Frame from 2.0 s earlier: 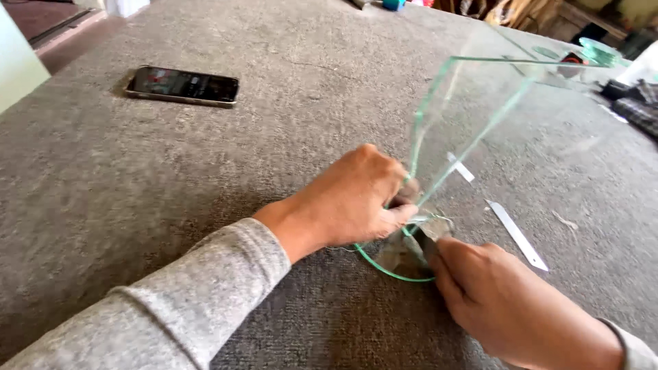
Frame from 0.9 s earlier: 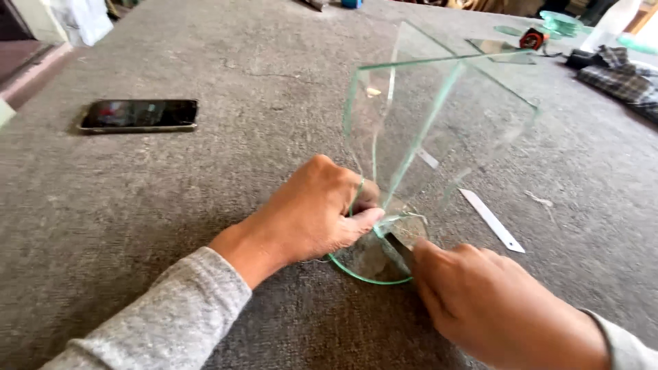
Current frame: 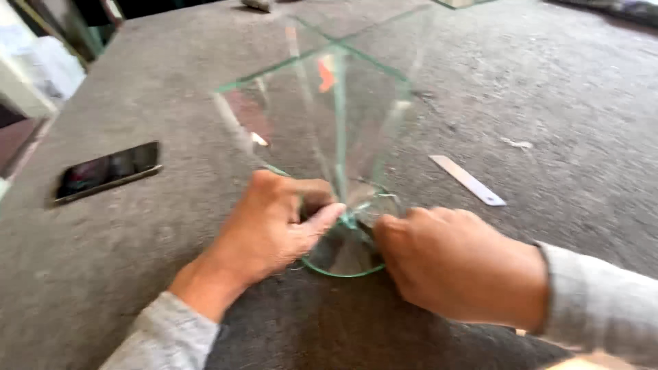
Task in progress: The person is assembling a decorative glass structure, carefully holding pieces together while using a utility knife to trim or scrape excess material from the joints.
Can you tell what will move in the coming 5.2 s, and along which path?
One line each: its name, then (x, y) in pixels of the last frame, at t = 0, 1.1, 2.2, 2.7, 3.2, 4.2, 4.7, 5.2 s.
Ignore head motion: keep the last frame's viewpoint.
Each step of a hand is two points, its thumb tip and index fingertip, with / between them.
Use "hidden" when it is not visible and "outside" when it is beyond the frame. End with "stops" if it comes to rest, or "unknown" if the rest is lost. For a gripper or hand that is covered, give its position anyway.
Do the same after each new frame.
crossed glass structure with round base: (340, 149) (321, 145) (337, 142) (341, 143) (342, 139) (339, 138) (331, 147) (334, 146)
metal utility knife: (378, 235) (383, 218) (398, 213) (397, 222) (389, 217) (389, 219) (391, 231) (386, 228)
left hand: (343, 209)/(319, 231) (330, 207)/(324, 217) (332, 205)/(330, 213) (332, 206)/(333, 215) (334, 205)/(330, 218) stops
right hand: (395, 256)/(408, 254) (406, 221)/(403, 219) (418, 230)/(421, 221) (415, 232)/(420, 227) (412, 234)/(412, 225) (412, 234)/(412, 226) (409, 236)/(408, 234) (404, 233)/(406, 231)

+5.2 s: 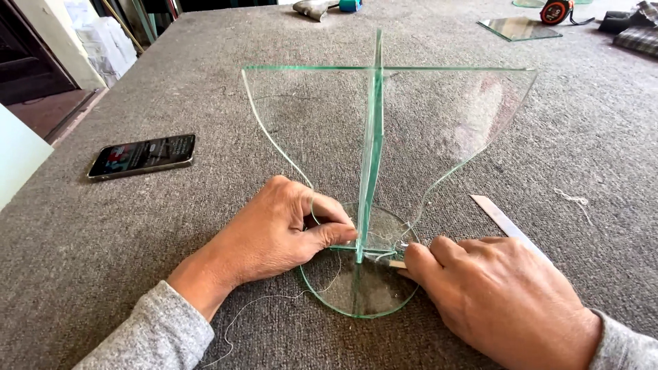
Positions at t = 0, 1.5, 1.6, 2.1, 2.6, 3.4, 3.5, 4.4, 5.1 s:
crossed glass structure with round base: (368, 173) (369, 173) (371, 174) (366, 178) (372, 166) (401, 143) (401, 146) (406, 144) (396, 157)
metal utility knife: (408, 266) (422, 261) (419, 255) (404, 283) (436, 248) (440, 245) (440, 243) (440, 257) (437, 255)
left hand: (363, 235)/(356, 246) (362, 235)/(351, 248) (366, 235)/(353, 248) (364, 238)/(358, 243) (366, 225)/(327, 249) (364, 215)/(328, 241) (356, 212)/(329, 237) (363, 220)/(340, 234) (364, 215)/(331, 239)
right hand: (427, 276)/(430, 273) (433, 273)/(443, 274) (434, 272)/(439, 268) (430, 292)/(423, 285) (449, 277)/(457, 276) (442, 262)/(463, 275) (441, 261)/(462, 274) (442, 281)/(470, 281) (440, 275)/(469, 287)

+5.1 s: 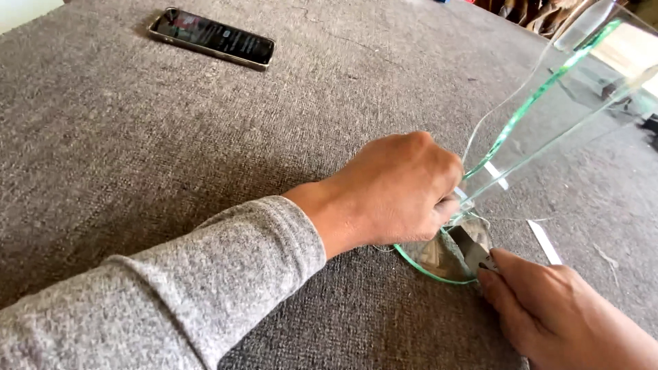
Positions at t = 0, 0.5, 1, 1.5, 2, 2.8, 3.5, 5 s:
crossed glass structure with round base: (537, 152) (540, 147) (551, 137) (548, 150) (498, 151) (472, 154) (466, 149) (474, 150)
metal utility knife: (482, 262) (478, 256) (470, 248) (512, 281) (471, 249) (461, 253) (458, 252) (462, 248)
left hand: (454, 196)/(422, 206) (454, 195)/(428, 204) (449, 197)/(420, 205) (457, 210)/(434, 216) (445, 203)/(437, 212) (445, 201)/(432, 210) (442, 201)/(430, 209) (449, 205)/(436, 209)
right hand: (480, 281)/(503, 301) (475, 278)/(495, 292) (470, 276)/(495, 285) (514, 300)/(515, 289) (487, 284)/(491, 273) (478, 268)/(482, 273) (474, 267)/(477, 271) (468, 263)/(481, 266)

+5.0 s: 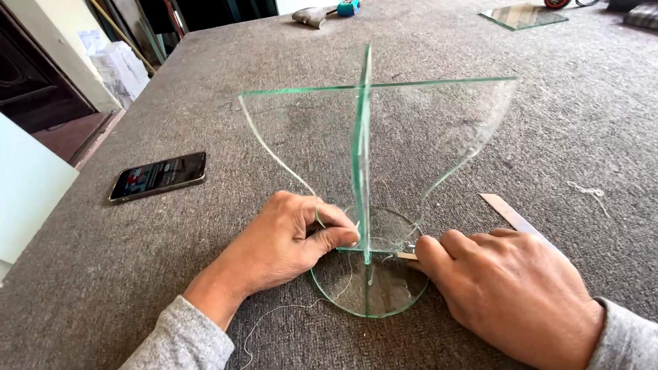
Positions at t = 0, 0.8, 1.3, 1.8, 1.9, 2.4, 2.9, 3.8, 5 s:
metal utility knife: (417, 258) (418, 260) (418, 266) (417, 277) (422, 259) (418, 266) (413, 277) (426, 253) (459, 239)
right hand: (429, 271)/(442, 268) (439, 268)/(443, 270) (444, 276)/(439, 270) (424, 284)/(433, 279) (430, 275)/(441, 271) (440, 278)/(436, 270) (436, 286)/(431, 278) (426, 270)/(451, 263) (463, 251)/(484, 247)

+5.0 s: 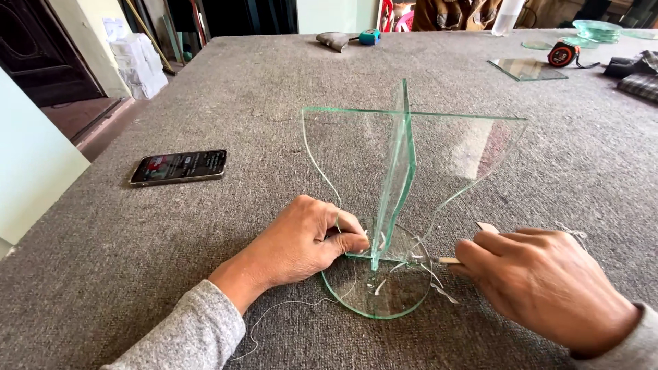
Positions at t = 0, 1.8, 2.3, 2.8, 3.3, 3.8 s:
crossed glass structure with round base: (390, 195) (391, 189) (391, 189) (391, 189) (389, 177) (373, 186)
metal utility knife: (459, 261) (540, 162) (509, 164) (503, 167) (547, 202) (465, 289)
left hand: (374, 245)/(368, 255) (423, 342)/(379, 275) unknown
right hand: (461, 272)/(480, 271) (533, 170)/(546, 191) (503, 177)/(522, 196) (496, 179)/(514, 194) (520, 210)/(551, 237) (470, 304)/(440, 285)

